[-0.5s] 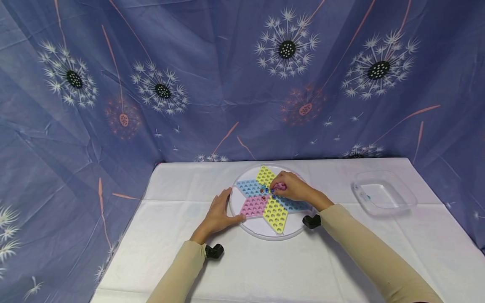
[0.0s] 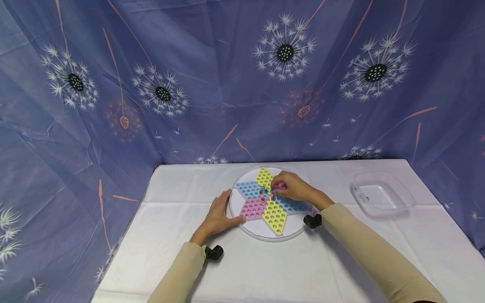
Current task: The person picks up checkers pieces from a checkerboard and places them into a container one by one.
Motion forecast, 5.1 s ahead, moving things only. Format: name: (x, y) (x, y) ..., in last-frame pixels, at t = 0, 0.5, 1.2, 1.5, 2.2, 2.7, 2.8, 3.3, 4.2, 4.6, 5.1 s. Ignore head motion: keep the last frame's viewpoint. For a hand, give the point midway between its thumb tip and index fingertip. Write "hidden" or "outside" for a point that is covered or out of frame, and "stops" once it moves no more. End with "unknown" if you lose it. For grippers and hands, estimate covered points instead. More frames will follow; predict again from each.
blue glass marble: (272, 191) (272, 180) (271, 174) (273, 173) (305, 167) (336, 164) (342, 164) (363, 168) (367, 171) (366, 174) (365, 179)
right hand: (277, 191) (276, 182) (275, 176) (278, 176) (309, 169) (340, 166) (347, 166) (369, 170) (372, 172) (371, 176) (370, 180)

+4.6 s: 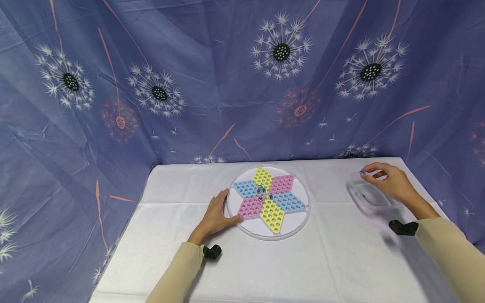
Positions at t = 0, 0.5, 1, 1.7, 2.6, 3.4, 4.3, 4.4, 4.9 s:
blue glass marble: (362, 173) (361, 177) (360, 181) (361, 182) hidden hidden hidden hidden hidden
right hand: (367, 174) (366, 179) (364, 183) (365, 184) (367, 180) (365, 170) (332, 169) (327, 168) (308, 168)

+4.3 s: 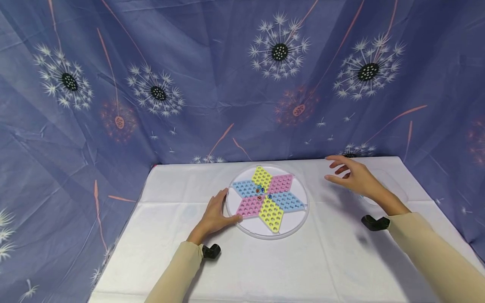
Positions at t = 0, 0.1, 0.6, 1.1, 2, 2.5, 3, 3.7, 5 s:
right hand: (330, 168) (325, 168) (306, 167) (289, 173) (275, 185) (273, 196) (273, 198) (274, 198) (275, 191)

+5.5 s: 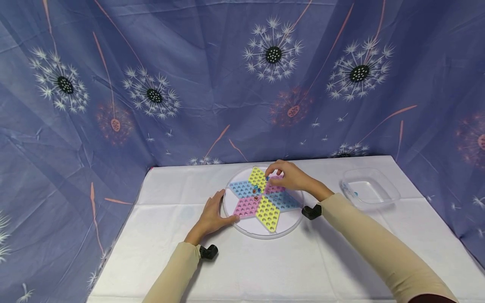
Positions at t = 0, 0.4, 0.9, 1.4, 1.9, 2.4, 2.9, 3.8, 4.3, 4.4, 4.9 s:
blue glass marble: (267, 178) (267, 179) (274, 178) (290, 174) (309, 171) (330, 169) (355, 169) (359, 175) (355, 177) stops
right hand: (271, 180) (272, 181) (279, 180) (295, 176) (314, 172) (335, 170) (359, 171) (364, 176) (359, 178) stops

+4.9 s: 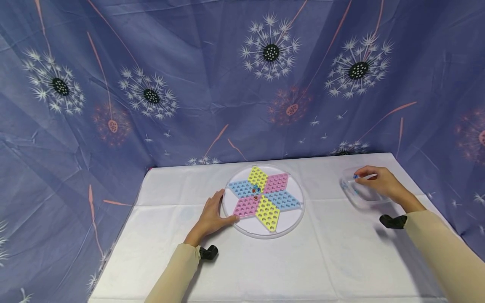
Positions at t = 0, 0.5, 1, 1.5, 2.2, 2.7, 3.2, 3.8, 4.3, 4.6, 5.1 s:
right hand: (359, 177) (360, 176) (360, 176) (361, 175) (357, 166) (349, 159) (334, 156) (314, 153) (294, 156) (282, 159) (268, 168)

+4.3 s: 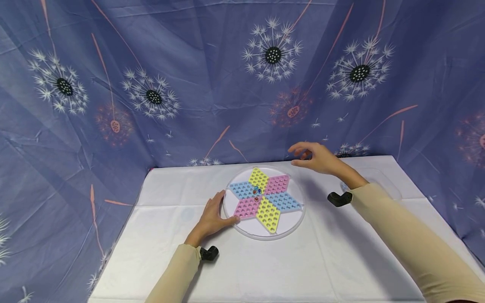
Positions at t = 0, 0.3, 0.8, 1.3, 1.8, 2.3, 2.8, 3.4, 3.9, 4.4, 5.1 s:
blue glass marble: (259, 191) (259, 191) (259, 191) (259, 191) (258, 190) (259, 190) (259, 190) (259, 191) (260, 189) (258, 178) (258, 177)
right hand: (295, 158) (284, 161) (269, 169) (262, 183) (262, 190) (264, 192) (264, 193) (264, 193) (266, 190) (263, 181) (262, 180)

